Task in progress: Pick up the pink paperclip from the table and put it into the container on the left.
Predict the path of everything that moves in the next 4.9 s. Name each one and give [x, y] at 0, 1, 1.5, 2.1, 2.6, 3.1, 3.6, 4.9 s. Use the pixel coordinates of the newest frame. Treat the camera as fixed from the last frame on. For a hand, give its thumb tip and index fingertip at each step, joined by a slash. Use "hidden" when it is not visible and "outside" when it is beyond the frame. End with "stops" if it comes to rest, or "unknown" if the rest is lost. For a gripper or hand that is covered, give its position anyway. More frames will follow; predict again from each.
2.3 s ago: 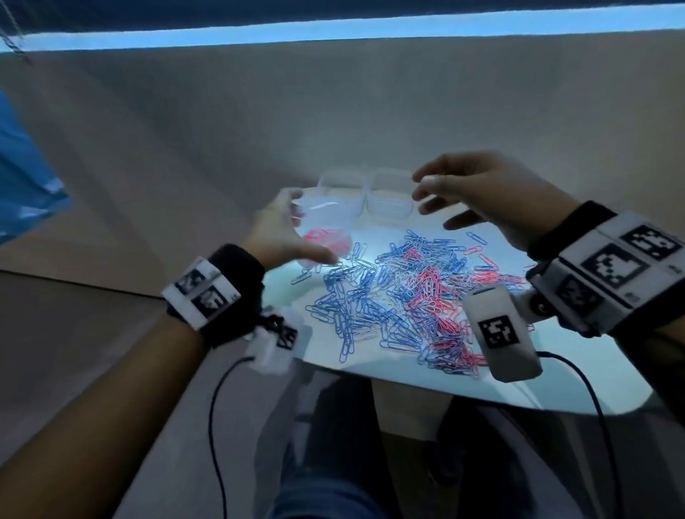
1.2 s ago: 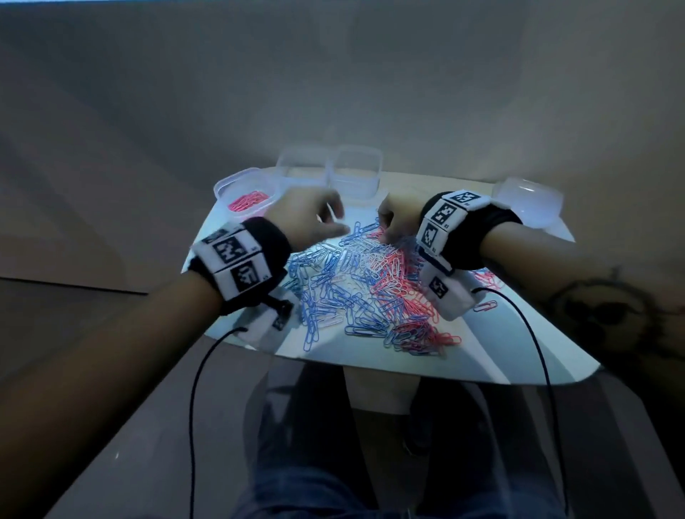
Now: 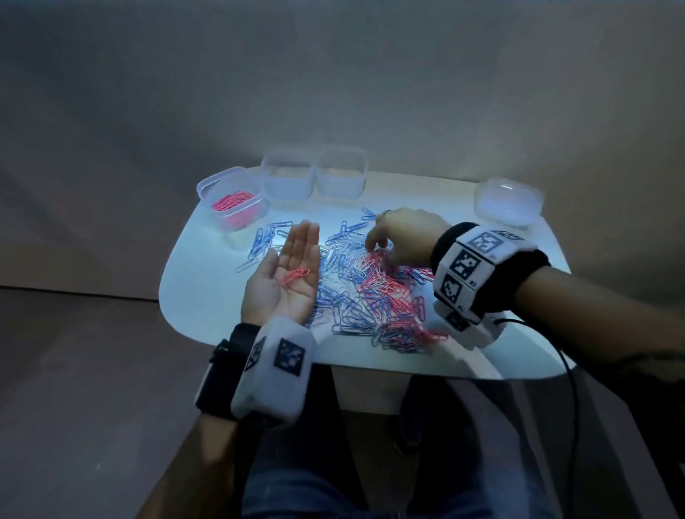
bunch of pink paperclips: [294, 276] [319, 275] [315, 269] [316, 267] [317, 269] [319, 269] [316, 265] [310, 260]
left hand: [279, 242]/[306, 224] [285, 243]/[321, 229] [286, 246]/[318, 229] [290, 242]/[323, 227] [292, 244]/[328, 228] [290, 243]/[326, 229] [302, 241]/[329, 228] [309, 245]/[311, 239]
right hand: [378, 260]/[364, 248] [351, 241]/[353, 234] [317, 260]/[320, 239] [382, 230]/[378, 229] [378, 261]/[375, 252] [375, 240]/[383, 241] [317, 253]/[306, 227] [306, 270]/[309, 271]

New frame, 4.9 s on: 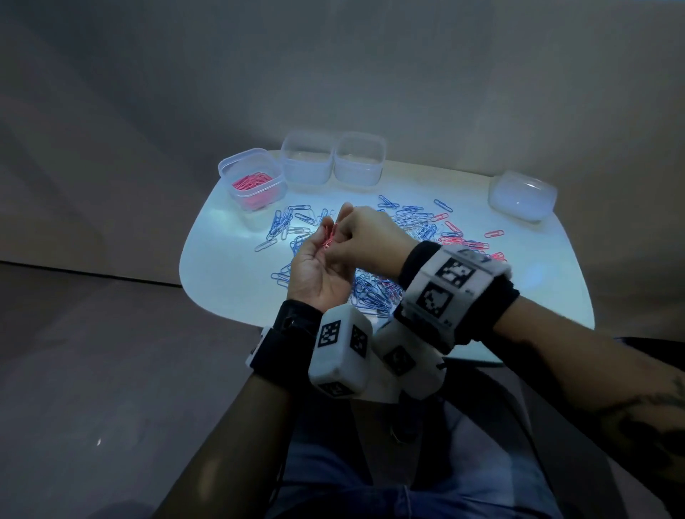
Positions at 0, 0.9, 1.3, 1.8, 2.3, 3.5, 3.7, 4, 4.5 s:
bunch of pink paperclips: [330, 242] [324, 259] hidden hidden hidden [333, 242] [345, 241] [353, 237] [351, 230]
small tangle of pink paperclips: hidden hidden hidden hidden hidden [396, 210] [379, 185] [344, 213] hidden
left hand: [328, 228]/[332, 221] [352, 244]/[357, 221] [383, 248]/[374, 255] [380, 279]/[380, 266] [381, 275]/[381, 259] [329, 201]/[347, 204] [330, 209]/[355, 202] [332, 196]/[360, 187] [331, 202]/[358, 187]
right hand: [327, 250]/[330, 252] [397, 266]/[390, 242] [397, 270]/[399, 248] [392, 263]/[396, 252] [377, 270]/[396, 254] [394, 212]/[404, 209] [376, 190]/[388, 188] [348, 218]/[359, 220] [375, 231]/[381, 230]

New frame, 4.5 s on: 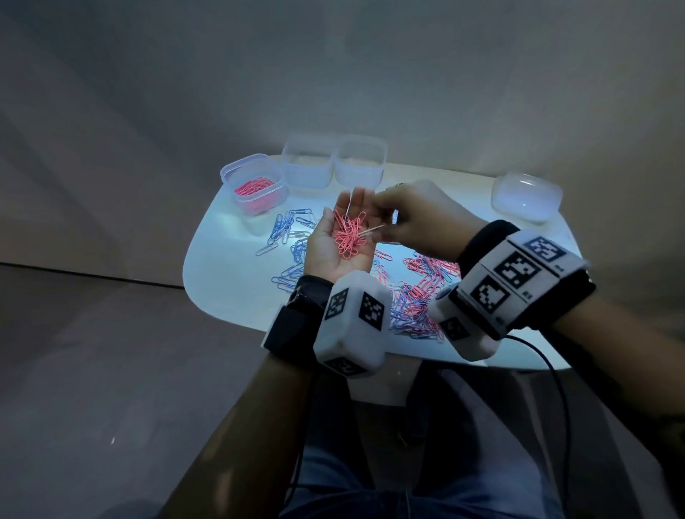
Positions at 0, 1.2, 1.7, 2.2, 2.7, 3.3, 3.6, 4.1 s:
bunch of pink paperclips: [349, 234] [304, 256] [311, 260] [326, 266] [317, 259] [298, 255] [304, 259] [319, 255]
left hand: [330, 206]/[354, 191] [300, 225]/[302, 227] [301, 231]/[311, 226] [319, 238]/[334, 228] [306, 233]/[324, 221] [292, 229]/[312, 218] [295, 231]/[316, 221] [309, 230]/[329, 220]
right hand: [373, 235]/[378, 234] [388, 260]/[388, 252] [389, 253]/[398, 253] [353, 203]/[356, 199] [387, 248]/[389, 252] [369, 248]/[361, 248] [372, 245]/[367, 244] [373, 242]/[381, 245]

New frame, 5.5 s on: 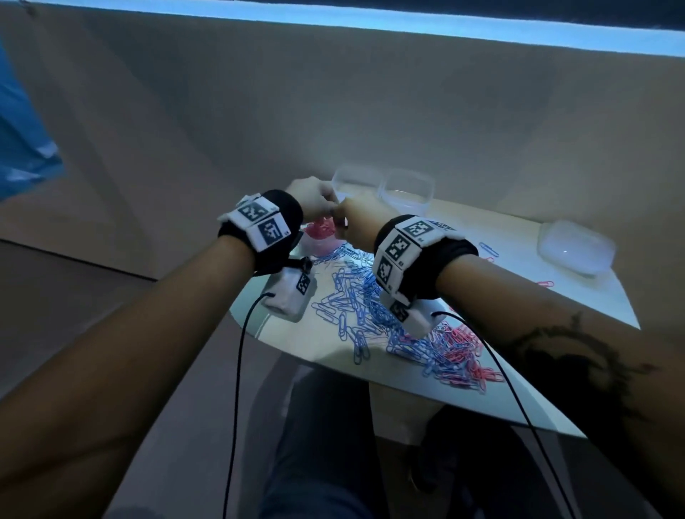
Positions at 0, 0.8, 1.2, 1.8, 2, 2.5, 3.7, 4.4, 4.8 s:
bunch of pink paperclips: hidden hidden hidden hidden hidden hidden [504, 276] [531, 305] [556, 344]
clear plastic container of pink paperclips: [321, 235] [303, 211] [322, 218] stops
left hand: [336, 209]/[339, 213] [279, 203]/[272, 201] [304, 192]/[289, 201] [432, 324]/[425, 304] [444, 306]/[453, 288] [452, 317]/[458, 303] [494, 279]/[496, 278] [474, 257]/[461, 252] [422, 309]/[405, 297]
right hand: [340, 220]/[334, 218] [439, 226]/[444, 232] [462, 262]/[462, 259] [474, 307]/[470, 285] [466, 311]/[462, 286] [475, 293]/[473, 281] [509, 257]/[494, 271] [540, 275]/[518, 269] [580, 316]/[541, 300]

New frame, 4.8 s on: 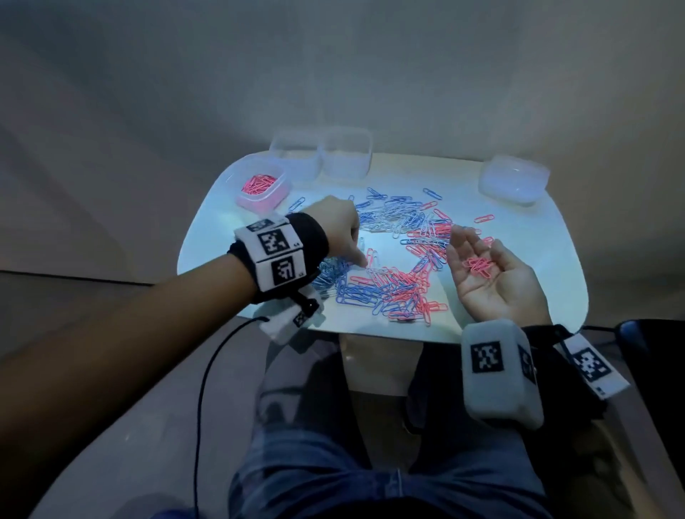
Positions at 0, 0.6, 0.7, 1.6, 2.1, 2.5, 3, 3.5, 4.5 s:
bunch of pink paperclips: [479, 265] [476, 266] [479, 267] hidden hidden [461, 207] [445, 261] [498, 259] hidden
left hand: [367, 258]/[350, 250] [370, 244]/[369, 251] [364, 231]/[371, 228] [340, 231]/[339, 231] [315, 198]/[322, 223] [365, 220]/[361, 204] [471, 213]/[489, 230] [430, 204]/[431, 204] [406, 284]/[401, 275]
right hand: [493, 234]/[467, 228] [485, 237]/[470, 233] [480, 228]/[468, 231] [369, 254]/[357, 248] [375, 237]/[375, 239] [441, 193]/[447, 191] [421, 219]/[426, 222] [486, 222]/[490, 229] [421, 296]/[424, 277]

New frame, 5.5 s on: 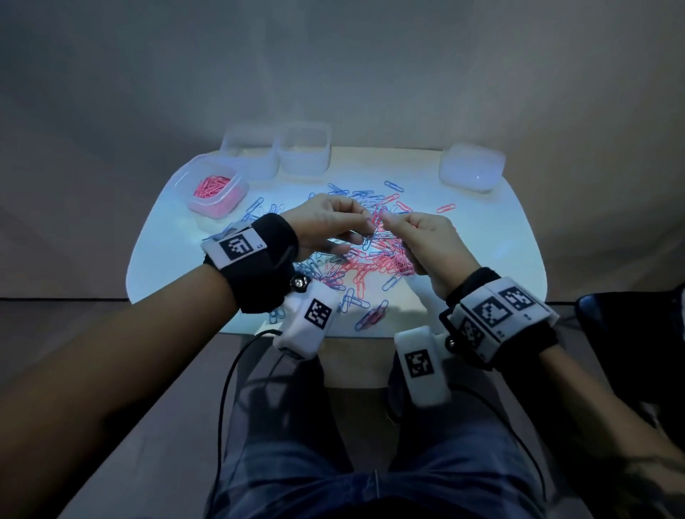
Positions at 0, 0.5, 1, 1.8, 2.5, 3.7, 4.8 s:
bunch of pink paperclips: hidden hidden [437, 231] [457, 252] [409, 255] [473, 255] [446, 264]
left hand: [373, 227]/[368, 223] [370, 220]/[367, 196] [334, 231]/[339, 224] [371, 275]/[365, 263] [413, 234]/[408, 239] [415, 258]/[391, 244] [421, 210]/[408, 204]
right hand: [381, 213]/[392, 237] [385, 194]/[387, 217] [416, 204]/[412, 196] [442, 223]/[444, 225] [410, 223]/[388, 216] [476, 228]/[471, 225] [445, 237]/[428, 233]

